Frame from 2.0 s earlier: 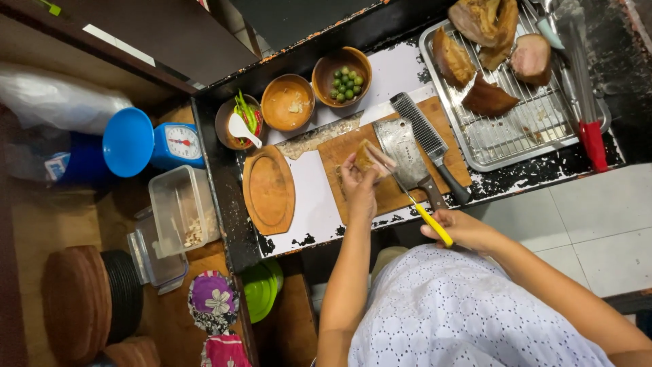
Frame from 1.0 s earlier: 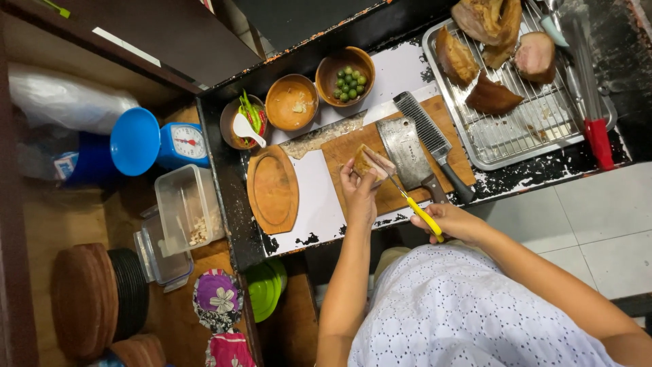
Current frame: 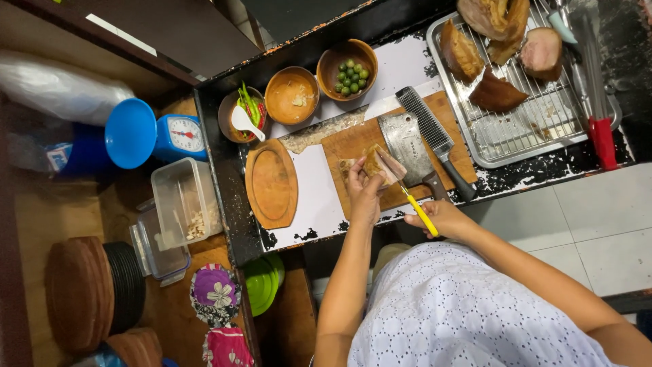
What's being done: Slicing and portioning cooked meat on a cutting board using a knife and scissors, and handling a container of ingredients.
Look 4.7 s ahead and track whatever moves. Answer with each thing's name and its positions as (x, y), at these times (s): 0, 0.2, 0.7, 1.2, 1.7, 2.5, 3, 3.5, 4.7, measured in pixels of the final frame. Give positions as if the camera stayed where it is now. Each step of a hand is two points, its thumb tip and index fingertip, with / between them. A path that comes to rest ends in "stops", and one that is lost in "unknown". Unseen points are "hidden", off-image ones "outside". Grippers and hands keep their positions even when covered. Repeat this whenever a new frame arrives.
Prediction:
yellow-handled kitchen scissors: (412, 200) (410, 200) (407, 196) (399, 193) (395, 187) (419, 176) (446, 118) stops
steel cleaver with wooden handle: (410, 151) (410, 151) (410, 151) (410, 151) (410, 151) (410, 151) (410, 151) (405, 152) (404, 184)
chunk of cooked pork with skin: (383, 166) (383, 168) (390, 174) (387, 177) (384, 184) (358, 181) (368, 178) (368, 183) (373, 178)
small browned pork offcut: (345, 168) (345, 168) (345, 168) (345, 168) (345, 168) (333, 172) stops
pale pork slice: hidden hidden hidden hidden (400, 177) (396, 163) stops
left hand: (386, 173)/(365, 157) (387, 176)/(369, 158) (390, 181)/(374, 165) (386, 181)/(373, 169) (384, 184)/(373, 172) (363, 183)/(350, 169) (379, 182)/(355, 170) (370, 186)/(356, 172) (384, 190)/(367, 166)
right hand: (403, 219)/(421, 225) (402, 219)/(420, 225) (397, 211)/(415, 219) (388, 209)/(406, 216) (384, 201)/(401, 209) (414, 185)/(425, 183) (427, 182)/(438, 164) (412, 191)/(429, 165) (427, 220)/(437, 216)

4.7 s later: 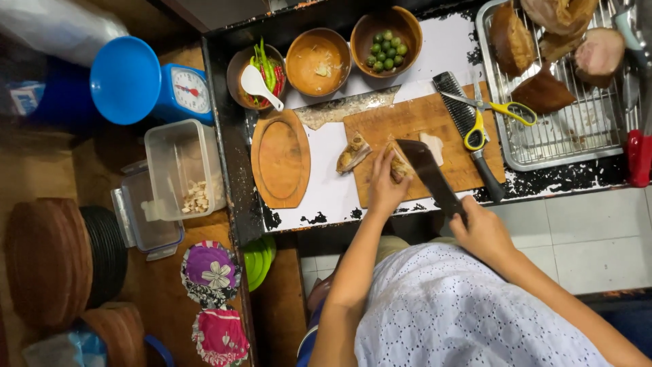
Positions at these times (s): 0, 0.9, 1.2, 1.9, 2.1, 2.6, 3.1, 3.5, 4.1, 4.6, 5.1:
steel cleaver with wooden handle: (430, 175) (416, 173) (401, 153) (393, 144) (410, 169) (413, 170) (403, 139) (439, 141) (402, 138) (396, 141) (396, 141)
chunk of cooked pork with skin: (399, 165) (400, 164) (399, 168) (398, 168) (397, 166) (404, 161) (391, 162) (404, 159) (363, 188) (369, 181) (378, 166)
left hand: (410, 179)/(394, 152) (405, 175)/(391, 151) (405, 175)/(392, 150) (399, 175)/(391, 151) (399, 176)/(392, 151) (396, 178)/(389, 152) (391, 177)/(387, 151) (408, 175)/(396, 151) (359, 176)/(349, 171) (363, 167)/(352, 166) (376, 161)/(362, 152)
right hand: (454, 216)/(463, 212) (442, 211)/(448, 210) (424, 188)/(429, 183) (415, 182)/(419, 175) (431, 208)/(437, 207) (432, 212)/(439, 210) (417, 166)/(422, 163) (446, 174)/(451, 179) (402, 177)/(404, 154) (431, 143)/(446, 147) (480, 140)/(514, 121)

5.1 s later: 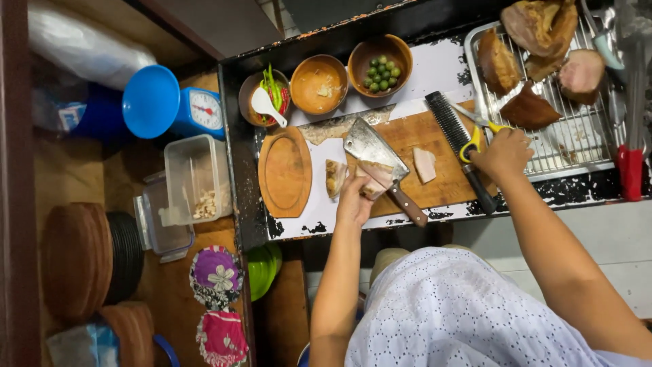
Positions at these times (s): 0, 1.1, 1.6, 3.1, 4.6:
yellow-handled kitchen scissors: (481, 127) (418, 208) (415, 204) (424, 193) (459, 118)
chunk of cooked pork with skin: (374, 178) (381, 160) (388, 167) (411, 181) (362, 193)
left hand: (372, 174)/(360, 165) (371, 159)/(362, 153) (383, 166)/(376, 155) (413, 171)/(408, 168) (369, 184)/(355, 180)
right hand: (472, 154)/(504, 137) (416, 222)/(425, 228) (407, 219)/(422, 224) (410, 200)/(423, 214) (399, 204)/(395, 175)

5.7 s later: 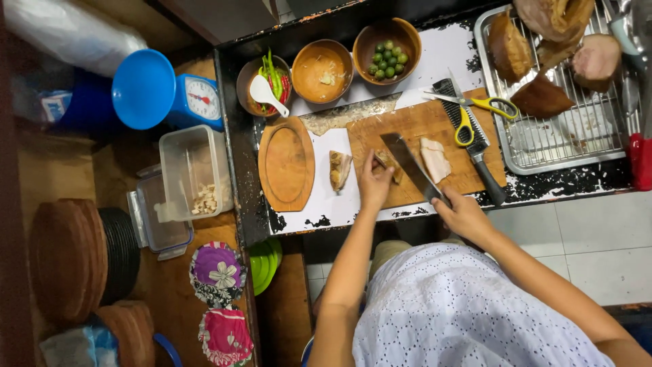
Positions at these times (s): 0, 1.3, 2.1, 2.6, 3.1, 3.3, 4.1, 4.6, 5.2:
steel cleaver with wooden handle: (412, 169) (391, 154) (386, 149) (385, 146) (385, 149) (395, 161) (408, 174) (415, 164) (414, 161)
chunk of cooked pork with skin: (386, 165) (386, 164) (384, 163) (385, 163) (386, 165) (383, 162) (383, 163) (374, 148) (355, 141)
left hand: (394, 168)/(375, 152) (391, 166)/(379, 154) (389, 165)/(381, 155) (389, 166)/(381, 155) (390, 166)/(382, 154) (388, 165)/(378, 154) (388, 167)/(379, 156) (384, 157)/(372, 154) (359, 148)/(352, 147)
right hand: (431, 203)/(439, 207) (413, 182)/(419, 184) (409, 178)/(415, 175) (408, 178)/(414, 179) (408, 181)/(412, 179) (420, 198)/(421, 187) (430, 209)/(437, 207) (432, 183)/(431, 188) (427, 209)/(427, 187)

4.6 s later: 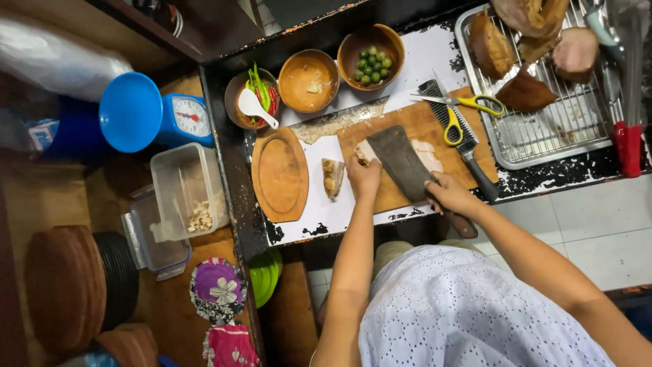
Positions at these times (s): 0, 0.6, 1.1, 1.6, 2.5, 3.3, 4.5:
yellow-handled kitchen scissors: (456, 106) (456, 106) (456, 106) (457, 111) (468, 132) (441, 203) (434, 204)
steel cleaver with wooden handle: (405, 167) (402, 165) (374, 152) stops
chunk of cooked pork with skin: (365, 153) (345, 148) (357, 163) (368, 158) (369, 154) (407, 160) (413, 166)
left hand: (376, 162)/(364, 159) (350, 154)/(343, 154) (369, 161)/(347, 157) (380, 157)/(356, 155) (384, 161)/(354, 146) (412, 170)/(390, 144) (423, 171)/(407, 151)
right hand: (425, 184)/(424, 190) (421, 211)/(419, 189) (440, 144)/(446, 134) (466, 122)/(483, 119) (471, 158)/(483, 151) (433, 221)/(444, 222) (422, 221)/(435, 228)

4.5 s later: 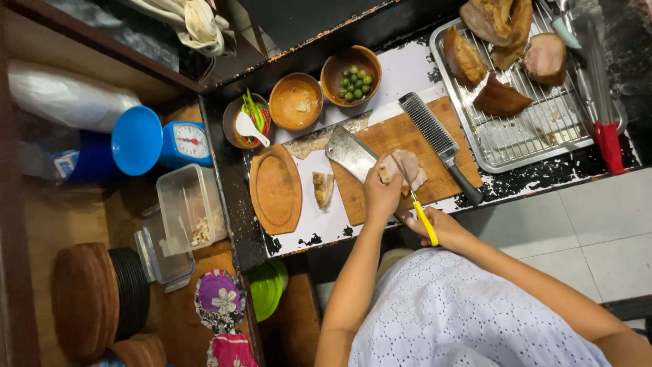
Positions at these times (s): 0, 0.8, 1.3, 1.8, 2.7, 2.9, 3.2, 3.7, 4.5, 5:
yellow-handled kitchen scissors: (418, 207) (420, 210) (415, 202) (414, 193) (420, 192) (430, 181) (439, 160) (443, 135) stops
steel cleaver with wooden handle: (357, 159) (357, 159) (357, 159) (357, 159) (357, 159) (357, 159) (357, 159) (357, 159) (357, 162) (378, 165)
chunk of cooked pork with skin: (390, 170) (391, 168) (392, 171) (394, 175) (357, 186) (353, 188) (343, 196) (347, 196) (350, 199) (367, 189)
left hand: (399, 175)/(385, 157) (399, 173)/(391, 170) (400, 179)/(392, 178) (403, 184)/(394, 179) (342, 179)/(351, 166) (338, 179)/(347, 169) (342, 184)/(343, 189) (337, 191)/(346, 184) (350, 210)/(343, 202) (367, 199)/(363, 191)
right hand: (406, 224)/(421, 230) (407, 228)/(429, 234) (400, 218)/(422, 225) (399, 205)/(419, 213) (415, 215)/(422, 198) (420, 201)/(432, 182) (435, 180)/(445, 169) (452, 157)/(465, 150) (385, 211)/(378, 182) (407, 214)/(404, 190)

